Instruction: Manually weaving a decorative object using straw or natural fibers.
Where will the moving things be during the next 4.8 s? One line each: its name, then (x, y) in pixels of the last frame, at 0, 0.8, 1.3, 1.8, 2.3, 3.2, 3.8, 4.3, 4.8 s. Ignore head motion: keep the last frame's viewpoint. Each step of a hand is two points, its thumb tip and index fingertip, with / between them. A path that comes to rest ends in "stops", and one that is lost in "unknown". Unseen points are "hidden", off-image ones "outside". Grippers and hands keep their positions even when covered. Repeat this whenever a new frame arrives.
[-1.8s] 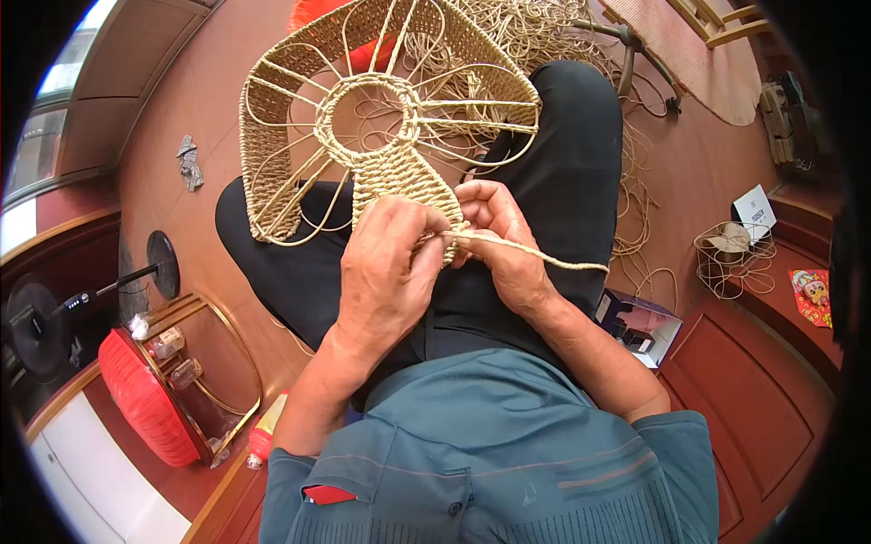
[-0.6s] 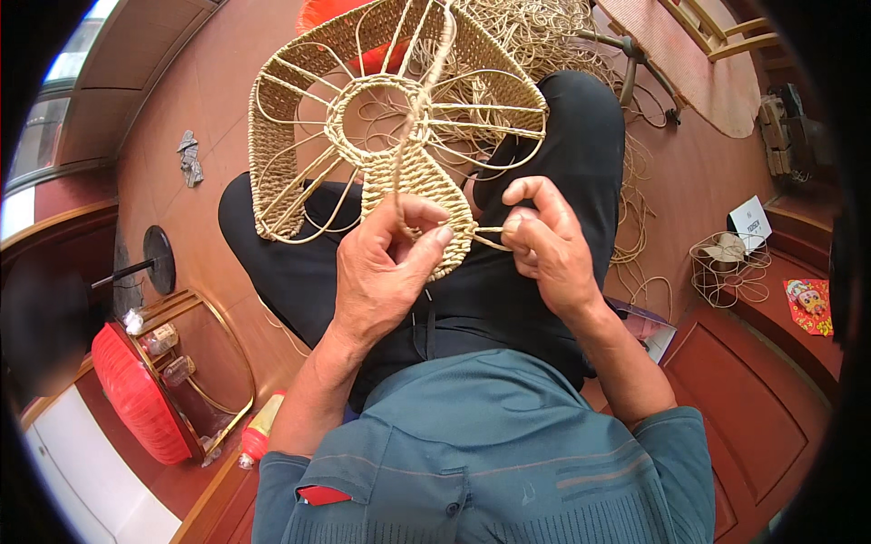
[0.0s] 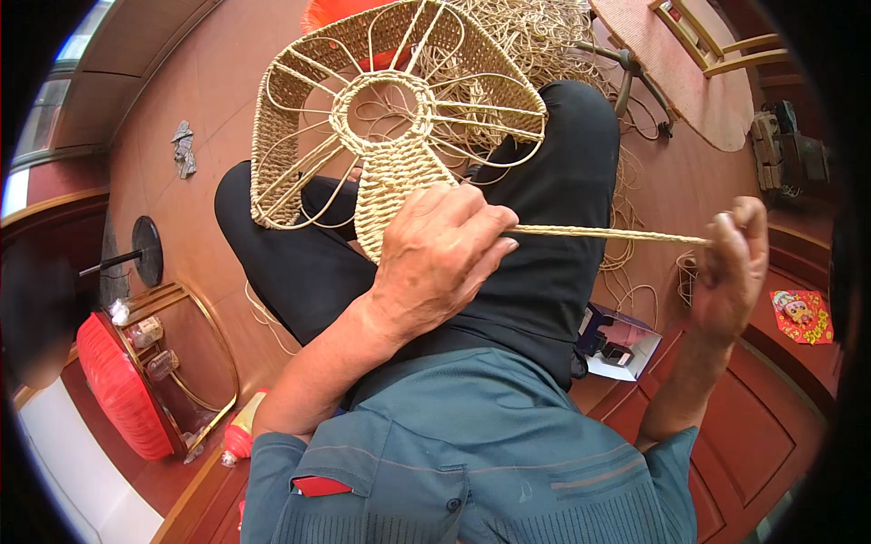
twisted straw weaving cord: (606, 233) (537, 156) (536, 175) (527, 226) (491, 300) (522, 274) (538, 222) (537, 215) (531, 214)
left hand: (502, 241)/(504, 221) (443, 227)/(426, 232) (426, 229)/(416, 225) (415, 238)/(412, 228) (432, 238)/(439, 230) (433, 238)/(439, 228) (378, 254)/(379, 243) (444, 238)/(450, 212) (451, 238)/(464, 224)
right hand: (724, 220)/(733, 212) (464, 231)/(473, 208) (459, 224)/(473, 207) (456, 224)/(473, 205) (454, 224)/(469, 202) (456, 224)/(457, 183) (454, 228)/(456, 182) (462, 224)/(467, 186) (465, 225)/(472, 197)

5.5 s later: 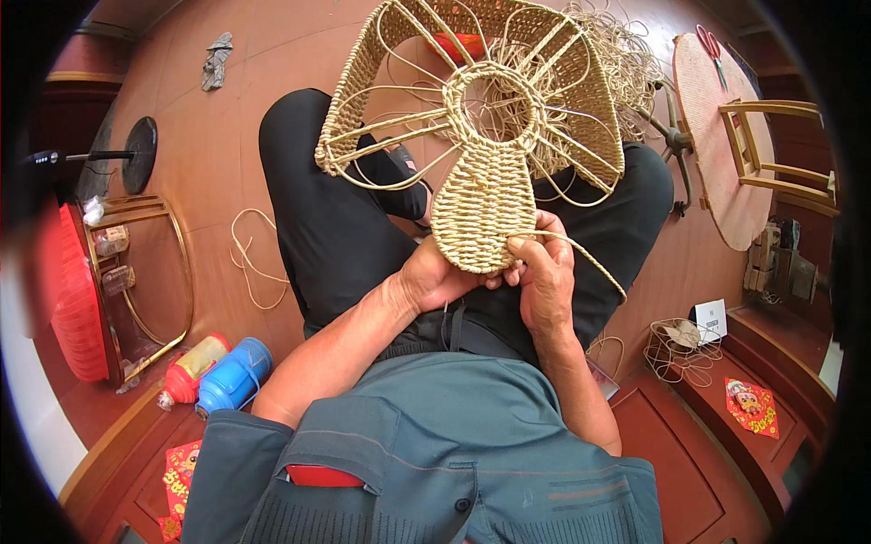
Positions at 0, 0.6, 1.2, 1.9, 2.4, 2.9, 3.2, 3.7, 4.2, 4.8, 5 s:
twisted straw weaving cord: (577, 246) (593, 250) (308, 229) (334, 243) (330, 256) (333, 262) (332, 254) (338, 261) (349, 250) (336, 252) (337, 253)
left hand: (479, 218)/(519, 233) (364, 201)/(373, 235) (188, 179)/(202, 191) (466, 244)/(473, 235) (465, 249)/(470, 245) (468, 251)/(472, 243) (472, 244)/(476, 237) (484, 252)/(481, 243) (487, 246)/(487, 232) (481, 240)/(478, 227) (488, 244)/(486, 230)
right hand: (517, 236)/(525, 217) (512, 238)/(514, 212) (504, 236)/(500, 215) (498, 237)/(490, 217) (497, 241)/(491, 215) (497, 245)/(493, 212) (493, 239)/(486, 206) (491, 249)/(489, 215) (488, 238)/(491, 211) (487, 243)/(485, 210) (486, 239)/(486, 206)

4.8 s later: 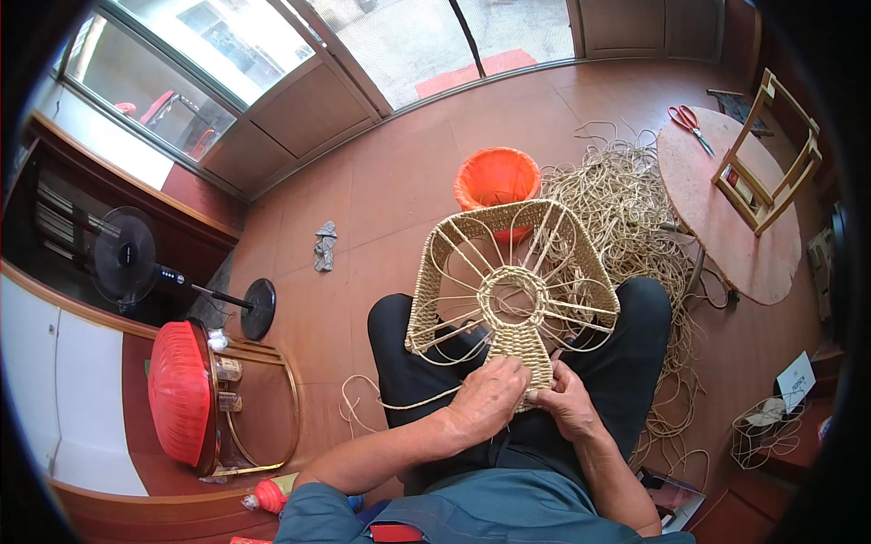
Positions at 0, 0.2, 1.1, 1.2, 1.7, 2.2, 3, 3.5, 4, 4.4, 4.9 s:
woven straw basket with petal-shaped wire frame: (513, 296) (510, 295) (509, 304) (509, 309) (501, 309) (501, 309) (512, 299) stops
twisted straw weaving cord: (419, 404) (420, 405) (432, 397) (510, 415) (443, 413) (523, 393) (542, 456) stops
left hand: (522, 391)/(519, 382) (528, 394)/(524, 383) (529, 406)/(536, 375) (510, 431)/(515, 398) (326, 362)/(335, 367) (513, 378)/(519, 374) (509, 413)/(500, 389) (511, 413)/(500, 391) (496, 394)/(483, 370) (501, 397)/(506, 369) (501, 397)/(491, 355)
right hand: (531, 394)/(532, 370) (529, 391)/(532, 366) (537, 395)/(556, 358) (537, 404)/(534, 370) (542, 431)/(545, 415) (525, 401)/(523, 351) (556, 386)/(560, 379) (552, 389)/(555, 384) (540, 384)/(545, 379) (537, 385)/(544, 381) (537, 386)/(537, 382)

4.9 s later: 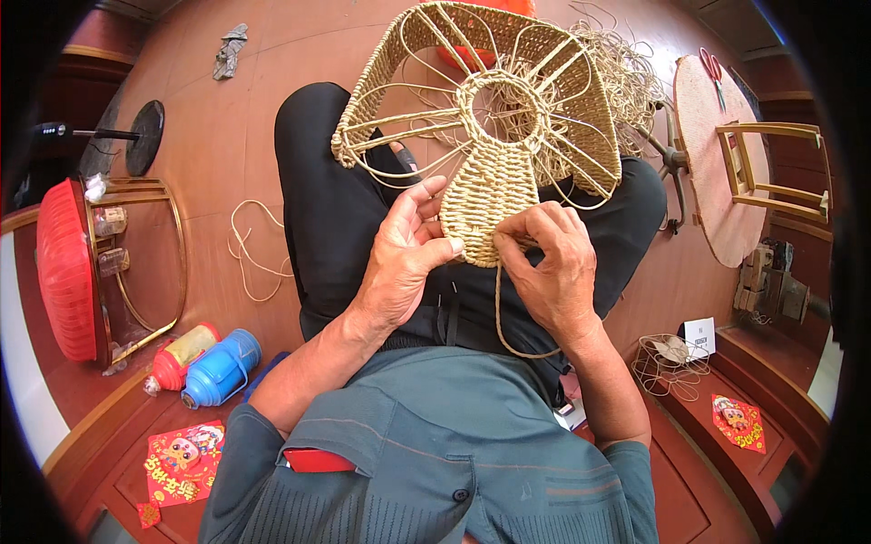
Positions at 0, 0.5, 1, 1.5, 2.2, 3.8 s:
twisted straw weaving cord: (501, 337) (498, 342) (497, 343) (382, 232) (410, 229) (325, 286)
left hand: (462, 242)/(448, 182) (465, 246)/(446, 166) (458, 254)/(448, 200) (256, 168)/(280, 182) (378, 224)/(377, 197) (444, 230)/(447, 226)
right hand: (510, 238)/(514, 233) (491, 239)/(494, 228) (473, 234)/(485, 227) (560, 205)/(550, 197) (500, 253)/(489, 212) (471, 236)/(469, 214)

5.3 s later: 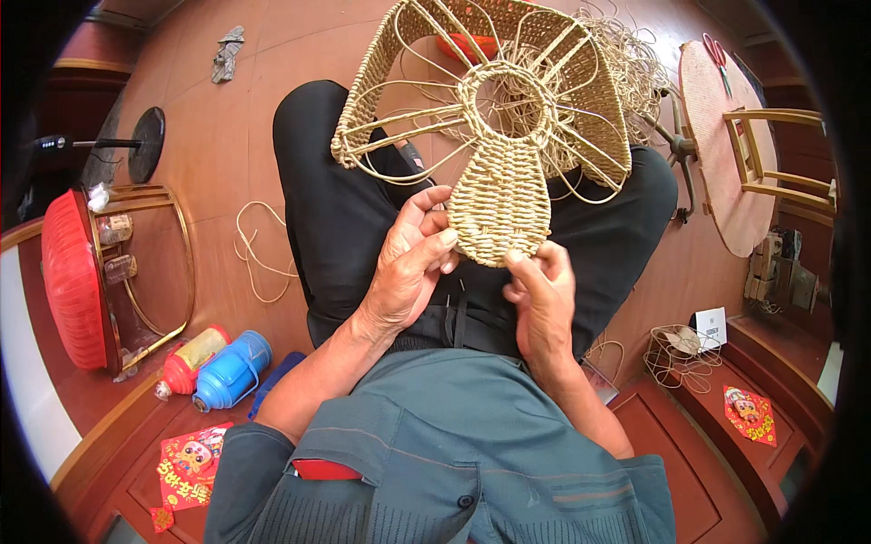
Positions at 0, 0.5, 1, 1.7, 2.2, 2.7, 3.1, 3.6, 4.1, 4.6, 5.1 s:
twisted straw weaving cord: (453, 250) (478, 241) (467, 230) (450, 214) (545, 267) (334, 225) (275, 215) (429, 291) (366, 253) (370, 254) (373, 255)
left hand: (454, 229)/(452, 190) (468, 228)/(467, 190) (466, 226)/(460, 189) (449, 240)/(453, 204) (476, 280)/(462, 268) (82, 188)/(113, 215) (53, 184)/(69, 164) (452, 235)/(456, 226) (470, 238)/(477, 229) (474, 228)/(492, 215) (472, 239)/(497, 226)
right hand: (514, 252)/(531, 243) (488, 241)/(492, 231) (484, 234)/(490, 227) (463, 240)/(472, 228) (611, 250)/(618, 234) (530, 250)/(521, 215) (504, 230)/(496, 193) (500, 238)/(491, 202) (498, 242)/(489, 206) (500, 238)/(498, 206) (500, 237)/(507, 214)

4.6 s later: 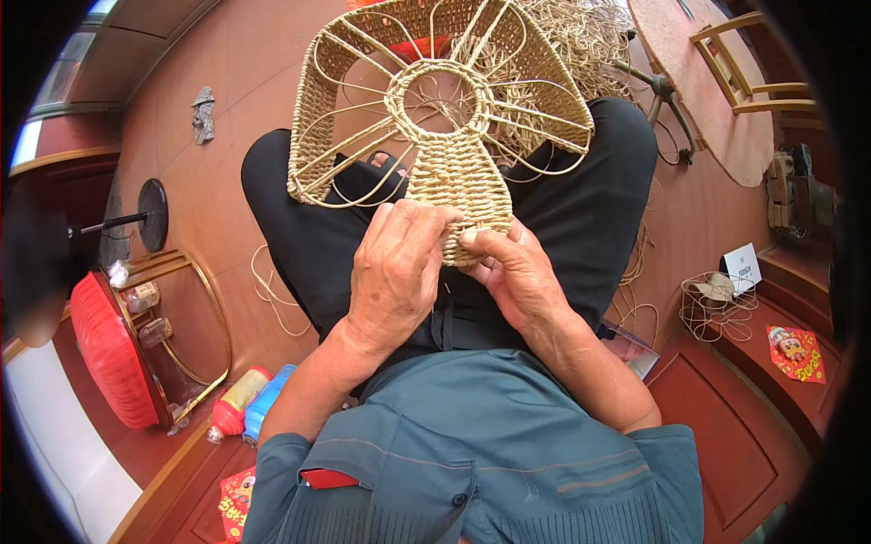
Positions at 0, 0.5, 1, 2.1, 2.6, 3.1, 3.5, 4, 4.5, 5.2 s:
twisted straw weaving cord: (346, 281) (349, 281) (345, 283) (423, 308) (421, 315) (367, 277) (372, 275) (367, 271) (363, 269) (365, 277)
left hand: (440, 232)/(452, 216) (442, 243)/(460, 225) (442, 248)/(463, 228) (455, 235)/(459, 227) (461, 226)/(464, 221) (474, 224)/(483, 206) (478, 223)/(488, 211) (475, 229)/(485, 219) (465, 242)/(488, 220) (475, 236)/(482, 219)
right hand: (471, 235)/(467, 202) (471, 234)/(481, 207) (472, 237)/(484, 208) (473, 237)/(478, 196) (471, 245)/(472, 197) (493, 235)/(498, 196) (499, 225)/(503, 195) (498, 227)/(502, 208) (501, 231)/(493, 210) (486, 223)/(476, 215)

